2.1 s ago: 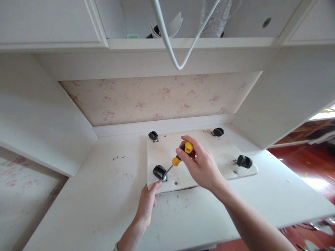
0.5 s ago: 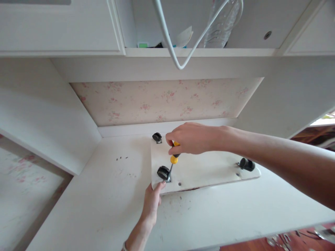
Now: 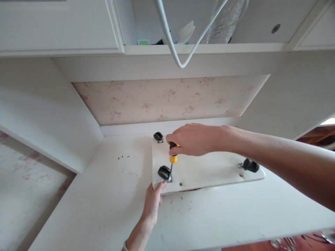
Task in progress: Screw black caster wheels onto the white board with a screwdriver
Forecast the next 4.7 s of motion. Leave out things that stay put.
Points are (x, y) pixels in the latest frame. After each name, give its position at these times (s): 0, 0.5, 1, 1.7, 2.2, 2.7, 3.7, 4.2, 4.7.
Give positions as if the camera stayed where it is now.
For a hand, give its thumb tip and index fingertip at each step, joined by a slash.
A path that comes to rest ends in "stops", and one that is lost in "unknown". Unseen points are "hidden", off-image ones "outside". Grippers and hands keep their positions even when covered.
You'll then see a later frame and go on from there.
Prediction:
right hand: (170, 151)/(176, 148) (172, 155)/(171, 149) (165, 150)/(171, 143) (167, 155)/(170, 147) (165, 156)/(169, 148) (166, 147)/(173, 141) (166, 152)/(166, 146) (168, 149)/(163, 147) (172, 158)/(164, 150)

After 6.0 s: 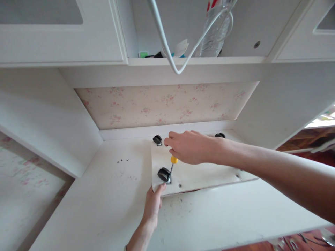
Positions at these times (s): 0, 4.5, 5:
black caster wheel: (164, 175) (160, 172) (115, 169)
left hand: (165, 184)/(162, 190) (159, 179)/(161, 182) (117, 175)/(117, 177)

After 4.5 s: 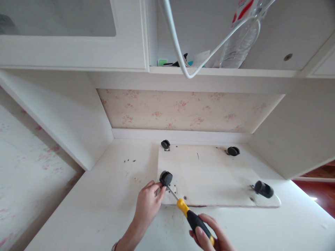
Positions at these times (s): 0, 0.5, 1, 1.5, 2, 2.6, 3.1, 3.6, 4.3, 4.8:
yellow and black screwdriver: hidden hidden hidden (210, 195) (195, 149) (171, 131) (167, 132) stops
black caster wheel: (166, 179) (122, 168) (110, 160) stops
left hand: (164, 186)/(165, 190) (123, 174)/(123, 176) (110, 165)/(109, 167) (112, 164)/(111, 165) (134, 176)/(134, 175) (158, 183)/(157, 192) (157, 184)/(155, 194) (158, 186)/(156, 197) stops

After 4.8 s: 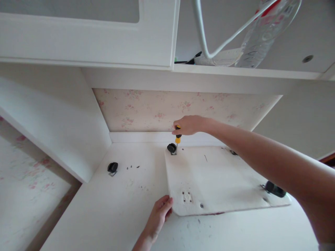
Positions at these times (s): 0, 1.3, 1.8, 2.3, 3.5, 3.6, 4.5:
yellow and black screwdriver: (178, 137) (178, 137) (179, 137) (178, 137) (180, 138) (180, 137) (191, 133)
right hand: (175, 133)/(178, 132) (173, 131)/(178, 130) (174, 132)/(179, 131) (175, 134)/(177, 130) (174, 131)/(181, 129) (176, 133)/(180, 129) (198, 131)/(194, 128)

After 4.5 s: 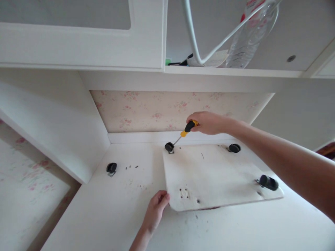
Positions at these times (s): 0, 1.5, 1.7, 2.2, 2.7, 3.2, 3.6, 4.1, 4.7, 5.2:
yellow and black screwdriver: (186, 131) (253, 198) (253, 199) (249, 198) (228, 188) (228, 175) (200, 145) (174, 138) (170, 140) (168, 137)
small dark screw: hidden hidden hidden (168, 151) (127, 179) (127, 175) stops
left hand: (169, 193)/(168, 202) (177, 152)/(176, 154) (176, 151)/(176, 154) (167, 154)/(166, 154) (127, 180)/(127, 179) (135, 187)/(137, 185) (141, 201)/(142, 198) (143, 199)/(146, 199) (144, 199)/(146, 199) (157, 160)/(156, 156)
right hand: (192, 129)/(188, 126) (273, 203)/(264, 198) (272, 203)/(263, 197) (268, 202)/(259, 197) (242, 191)/(239, 186) (243, 169)/(237, 166) (207, 125)/(201, 133) (175, 120)/(173, 130) (168, 125)/(166, 133) (160, 127)/(162, 125)

